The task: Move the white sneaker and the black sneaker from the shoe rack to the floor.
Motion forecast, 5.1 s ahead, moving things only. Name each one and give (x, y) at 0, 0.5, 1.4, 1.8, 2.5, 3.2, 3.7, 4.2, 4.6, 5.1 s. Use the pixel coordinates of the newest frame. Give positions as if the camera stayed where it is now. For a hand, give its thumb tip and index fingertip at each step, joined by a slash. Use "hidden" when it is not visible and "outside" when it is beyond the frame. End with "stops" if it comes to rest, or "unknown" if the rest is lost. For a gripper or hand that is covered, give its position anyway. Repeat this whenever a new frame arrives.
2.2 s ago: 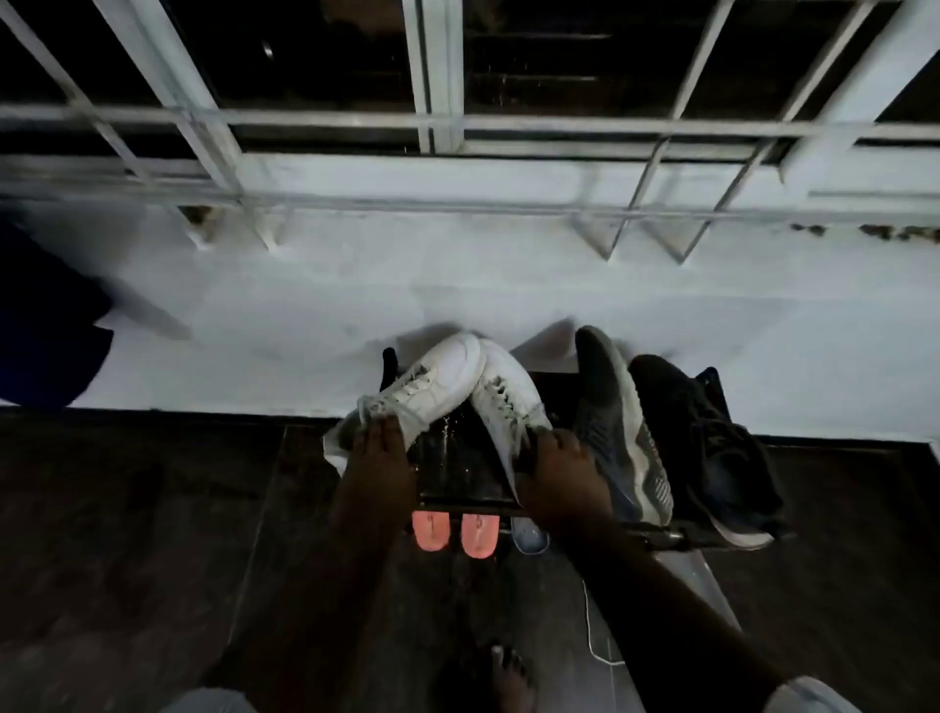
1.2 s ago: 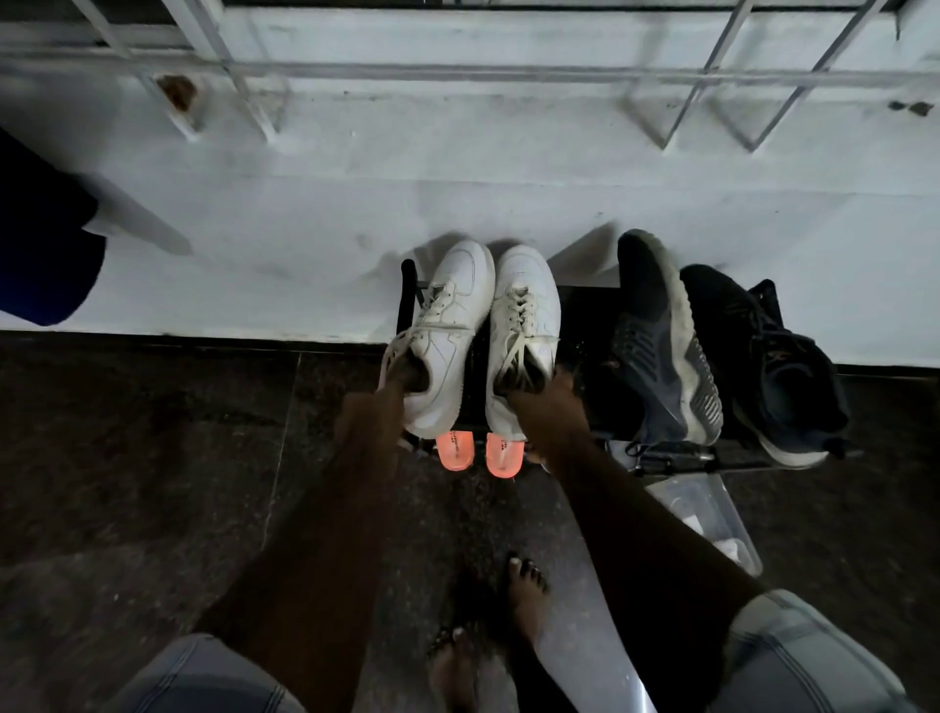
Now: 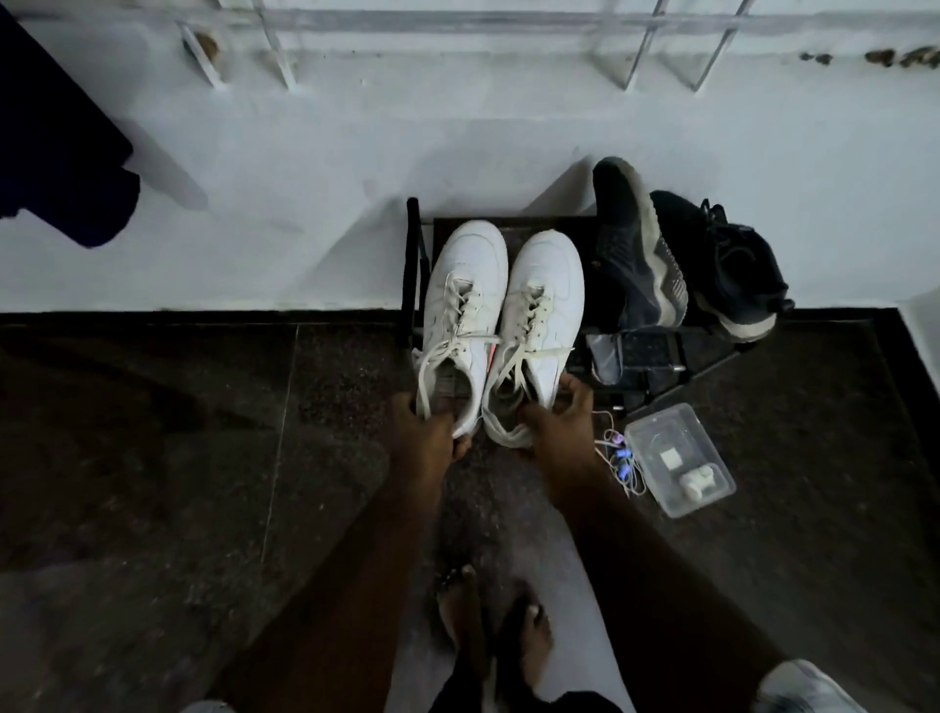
white sneaker: (461, 323) (446, 484) (435, 468) stops
white sneaker: (536, 331) (507, 494) (472, 473) stops
black sneaker: (634, 250) (634, 250) (634, 250) (634, 250) (634, 250) (621, 257) (647, 246) (632, 226) (577, 401) (534, 532)
black sneaker: (723, 268) (723, 268) (723, 268) (723, 268) (723, 268) (721, 264) (732, 262) (761, 273) (698, 448) (612, 565)
left hand: (458, 376)/(438, 401) (446, 526)/(431, 525) (441, 505)/(433, 498) (431, 507)/(429, 514) (522, 487)/(501, 454) (615, 292)/(629, 307) (659, 295)/(668, 296) (625, 325)/(627, 288) (570, 503)/(556, 457) (530, 593)/(520, 569)
right hand: (510, 405)/(550, 377) (506, 559)/(524, 529) (469, 505)/(477, 492) (472, 503)/(492, 489) (525, 485)/(557, 444) (761, 279)/(776, 292) (753, 292)/(758, 292) (747, 342)/(765, 325) (663, 510)/(685, 487) (605, 613)/(621, 591)

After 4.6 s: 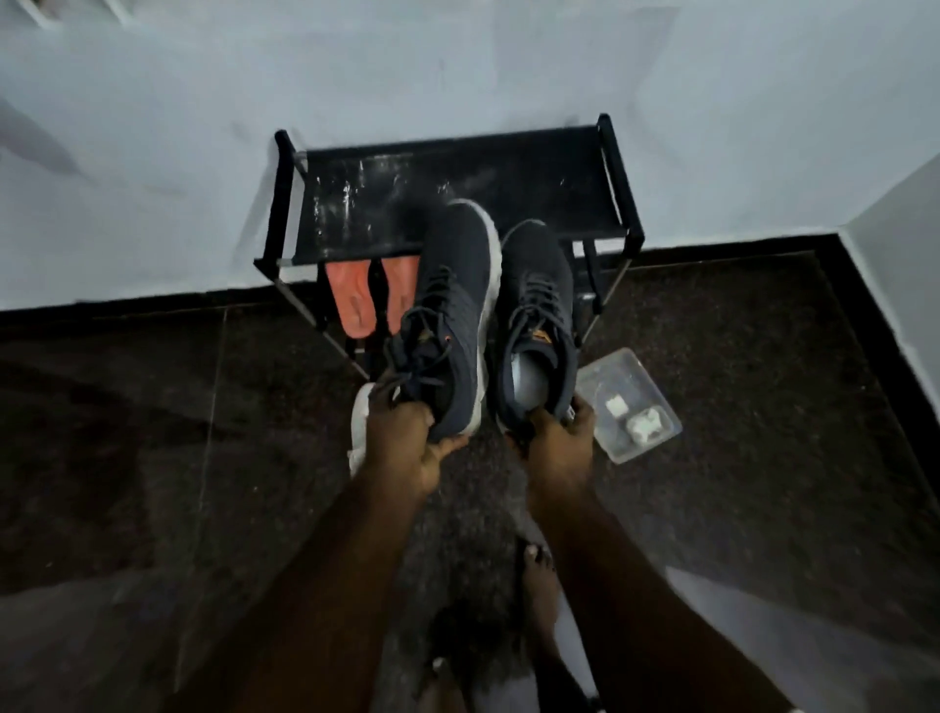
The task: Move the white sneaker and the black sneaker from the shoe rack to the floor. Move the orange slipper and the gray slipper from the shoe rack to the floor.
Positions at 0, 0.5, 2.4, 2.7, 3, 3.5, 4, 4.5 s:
black sneaker: (448, 316) (450, 478) (454, 421) (452, 430) stops
black sneaker: (535, 326) (517, 489) (491, 419) (488, 447) stops
left hand: (432, 417)/(423, 374) (441, 538)/(433, 516) (463, 459)/(442, 444) (436, 428)/(419, 400) (385, 348)/(378, 351) (356, 330)/(358, 325) (369, 355)/(371, 349) (365, 337)/(363, 329)
right hand: (528, 411)/(553, 387) (517, 550)/(535, 526) (478, 468)/(495, 431) (447, 414)/(460, 387) (418, 347)/(430, 344) (409, 326)/(403, 320) (413, 346)/(408, 336) (416, 334)/(408, 325)

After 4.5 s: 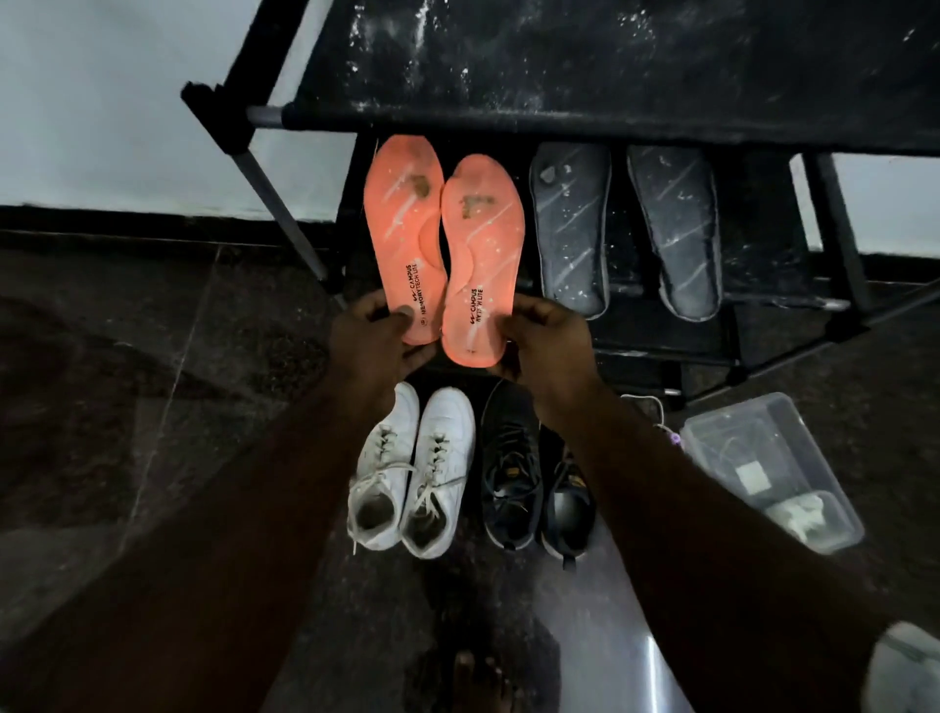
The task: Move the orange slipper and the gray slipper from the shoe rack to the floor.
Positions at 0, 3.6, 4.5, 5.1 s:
orange slipper insole: (407, 238) (455, 576) stops
orange slipper insole: (480, 259) (515, 586) stops
gray slipper insole: (571, 229) (568, 241) (583, 368) (591, 612)
gray slipper insole: (677, 231) (675, 287) (669, 463) (659, 702)
left hand: (408, 313)/(407, 297) (553, 322)/(566, 318) (565, 505)/(580, 501) outside
right hand: (502, 321)/(491, 302) (699, 341)/(703, 323) (671, 530)/(679, 516) outside

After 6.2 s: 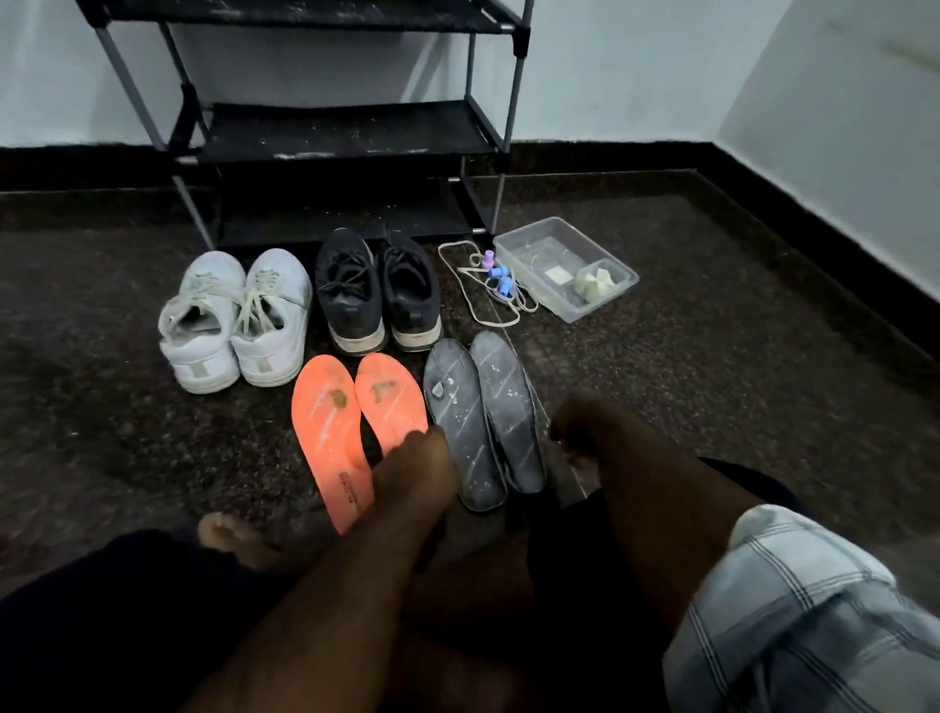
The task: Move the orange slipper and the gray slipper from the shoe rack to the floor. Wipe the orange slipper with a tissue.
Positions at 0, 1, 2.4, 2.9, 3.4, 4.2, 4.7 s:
clear plastic container: (566, 268) (592, 279) (602, 333) stops
white tissue: (595, 284) (595, 284) (596, 367) (599, 369) (600, 370) (612, 362) (607, 363)
left hand: (444, 455)/(441, 446) (533, 372)/(534, 356) (583, 418)/(570, 390) stops
right hand: (556, 438)/(559, 440) (580, 324)/(575, 322) (605, 363)/(602, 359) (627, 366)/(629, 355) (628, 363)/(629, 355) (645, 347)/(632, 343) (608, 341)/(611, 342)

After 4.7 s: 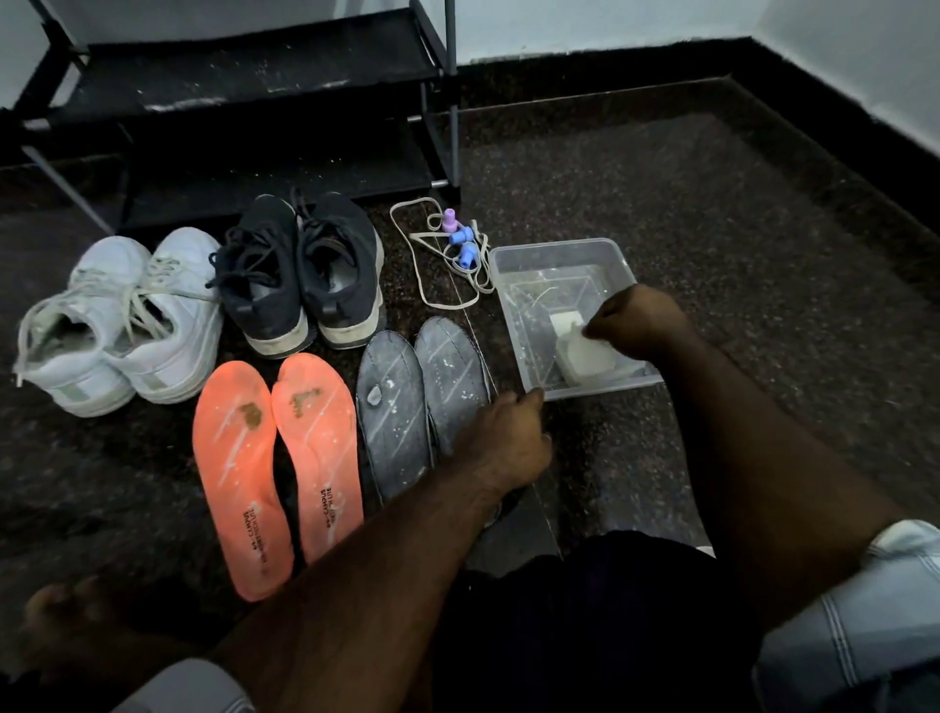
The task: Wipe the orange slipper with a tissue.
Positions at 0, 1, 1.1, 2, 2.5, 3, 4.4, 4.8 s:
white tissue: (586, 354) (421, 359) (376, 374) (296, 327) (318, 365) (325, 370) (331, 390) (331, 383)
left hand: (549, 435)/(538, 386) (404, 335)/(429, 336) (366, 350)/(390, 340) (246, 343)/(272, 335) (296, 401)/(299, 348) (317, 390)/(314, 368) (321, 397)/(323, 376) (319, 401)/(323, 373)
right hand: (585, 327)/(590, 327) (427, 319)/(433, 340) (395, 346)/(395, 346) (362, 303)/(351, 300) (365, 334)/(351, 300) (354, 334)/(340, 293) (334, 369)/(347, 302) (349, 355)/(364, 292)

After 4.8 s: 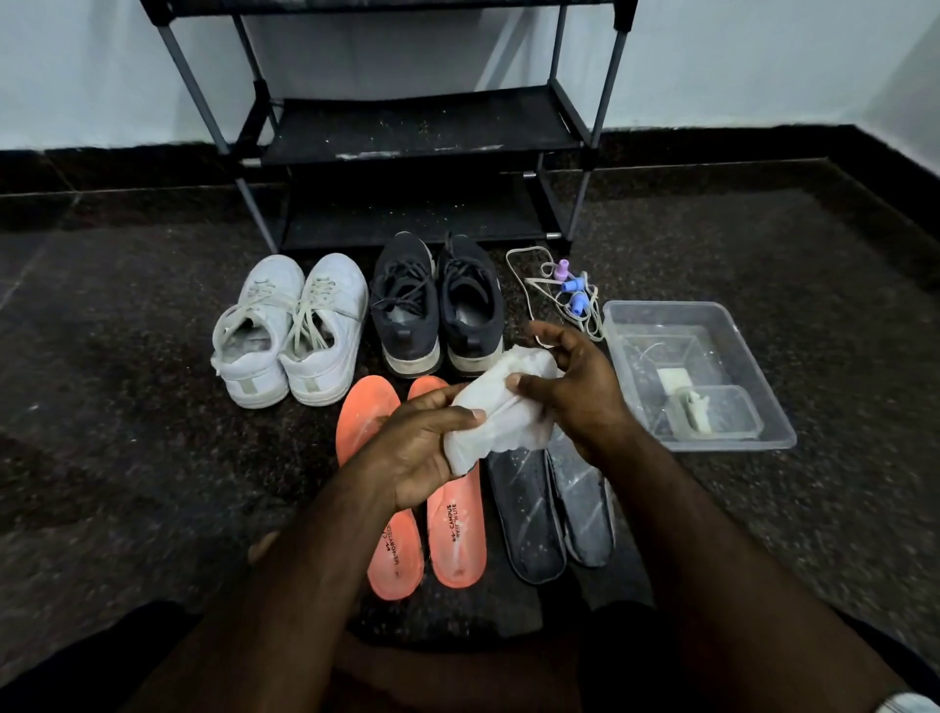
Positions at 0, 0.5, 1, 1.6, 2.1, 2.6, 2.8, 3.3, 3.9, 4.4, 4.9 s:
orange slipper insole: (391, 526) (391, 526) (391, 526) (391, 526) (370, 493) (365, 465) (382, 463) (405, 441) (382, 446) (404, 461) (406, 458)
white tissue: (499, 409) (479, 407) (454, 406) (465, 421) (488, 415) (495, 394) (506, 365) (464, 320) (497, 326) (455, 322) (450, 335)
left hand: (484, 423)/(490, 399) (452, 404)/(453, 385) (451, 398)/(459, 379) (458, 399)/(444, 363) (376, 474)/(329, 452) (376, 427)/(394, 409) (383, 417)/(414, 396) (394, 353)/(464, 364) (388, 354)/(458, 363) (414, 375)/(475, 373) (414, 374)/(475, 373)
right hand: (512, 386)/(529, 333) (513, 376)/(524, 342) (479, 391)/(490, 376) (474, 428)/(472, 412) (489, 409)/(491, 399) (497, 387)/(495, 377) (507, 355)/(501, 346) (482, 323)/(467, 303) (507, 309)/(504, 294) (474, 330)/(460, 314) (469, 339)/(448, 318)

